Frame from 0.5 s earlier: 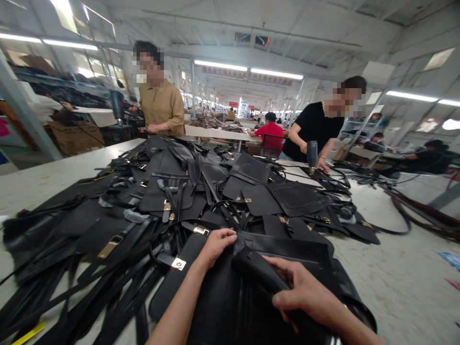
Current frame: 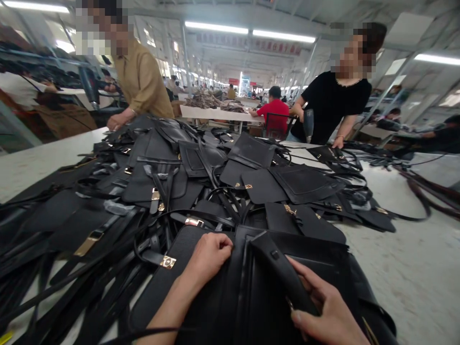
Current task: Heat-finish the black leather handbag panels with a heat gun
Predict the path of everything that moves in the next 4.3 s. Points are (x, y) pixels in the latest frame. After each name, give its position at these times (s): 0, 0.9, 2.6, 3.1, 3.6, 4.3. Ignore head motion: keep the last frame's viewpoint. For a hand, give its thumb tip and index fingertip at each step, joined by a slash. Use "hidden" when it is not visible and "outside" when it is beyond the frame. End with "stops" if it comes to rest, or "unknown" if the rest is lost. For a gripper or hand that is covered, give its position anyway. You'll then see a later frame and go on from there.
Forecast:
black heat gun with hose: (286, 276) (290, 280) hidden hidden (210, 298) (201, 295)
thread snips with pink ribbon: hidden hidden outside outside (396, 228) (246, 246)
right hand: (297, 320)/(282, 260) (303, 327)/(283, 263) (390, 253)/(382, 231) unknown

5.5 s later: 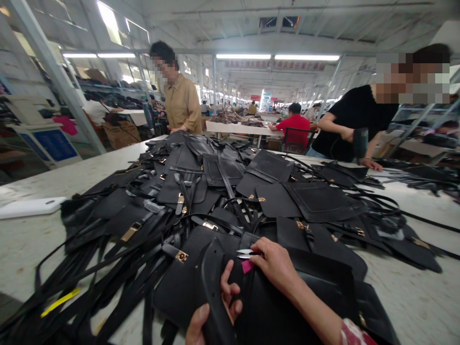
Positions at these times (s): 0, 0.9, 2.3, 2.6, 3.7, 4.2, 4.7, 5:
black heat gun with hose: (212, 290) (211, 288) (222, 273) (219, 276) (219, 276) (221, 279) (259, 273) (299, 288)
thread snips with pink ribbon: (248, 256) (249, 243) (257, 238) (251, 232) (266, 222) (332, 256) (451, 317) (451, 317)
left hand: (207, 302)/(222, 266) (206, 303)/(226, 283) (219, 291)/(231, 265) (215, 294)/(227, 264) (215, 294)/(228, 269) (218, 293)/(232, 275) (267, 286)/(270, 264) (271, 267)/(269, 246)
right hand: (254, 258)/(252, 254) (253, 243)/(250, 241) (261, 238)/(261, 236) (255, 233)/(255, 232) (266, 219)/(265, 220) unknown

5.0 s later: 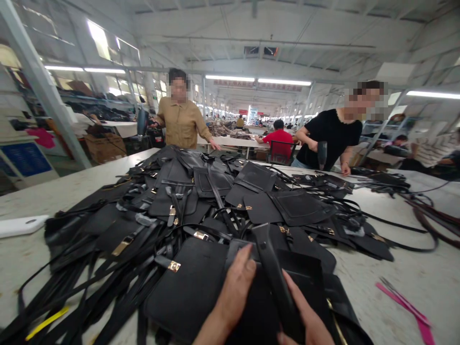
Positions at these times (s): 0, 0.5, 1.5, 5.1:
black heat gun with hose: (275, 278) (258, 278) hidden hidden
left hand: (251, 260)/(251, 246) (224, 226)/(235, 236) (224, 273)/(225, 278) (237, 271)/(236, 278)
right hand: (284, 337)/(276, 271) (270, 316)/(252, 268) unknown

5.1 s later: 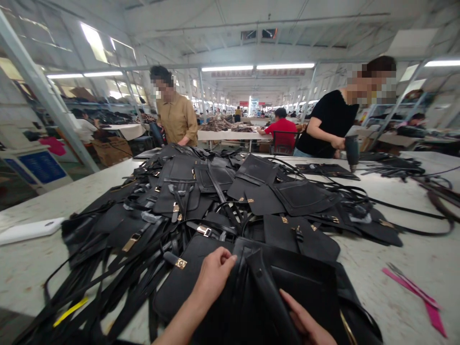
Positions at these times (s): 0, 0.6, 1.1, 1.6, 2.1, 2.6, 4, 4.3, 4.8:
black heat gun with hose: hidden hidden (203, 280) (204, 282) (203, 282) (204, 282) (213, 271) (213, 270) (214, 267)
thread snips with pink ribbon: (402, 279) (391, 265) (286, 251) (237, 263) (236, 262) (237, 262) (250, 247) (240, 258) (247, 245)

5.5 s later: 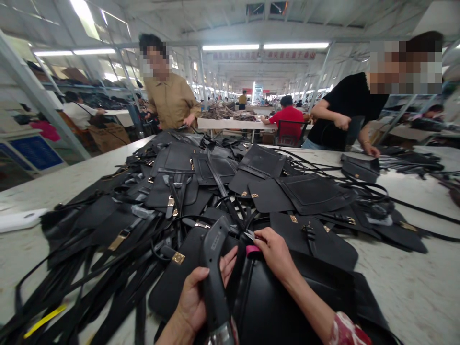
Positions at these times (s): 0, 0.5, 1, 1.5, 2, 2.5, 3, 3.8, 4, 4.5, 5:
black heat gun with hose: (213, 270) (210, 279) (212, 273) (212, 272) (212, 272) (212, 273) (212, 276) (198, 309) stops
thread snips with pink ribbon: (254, 241) (244, 258) (245, 252) (248, 253) (244, 266) (244, 267) (258, 252) (260, 288) (260, 289) (259, 288) (262, 292)
black leather handbag panel: (250, 292) (244, 309) (247, 308) (247, 306) (248, 310) (248, 311) (249, 312) (251, 333) stops
left hand: (210, 270)/(226, 262) (208, 279)/(225, 273) (208, 272)/(229, 262) (209, 272)/(222, 268) (211, 271)/(221, 269) (211, 271)/(221, 270) (212, 270)/(222, 269) (203, 318)/(220, 288) (203, 317)/(220, 288) (196, 313)/(220, 288) (199, 313)/(222, 288)
right hand: (257, 236)/(252, 236) (245, 253)/(240, 253) (249, 254)/(242, 253) (251, 248)/(246, 251) (249, 264)/(241, 261) (248, 261)/(243, 264) (262, 249)/(256, 250) (266, 295)/(263, 295) (266, 294)/(261, 294) (263, 289)/(264, 300) (270, 294)/(264, 292)

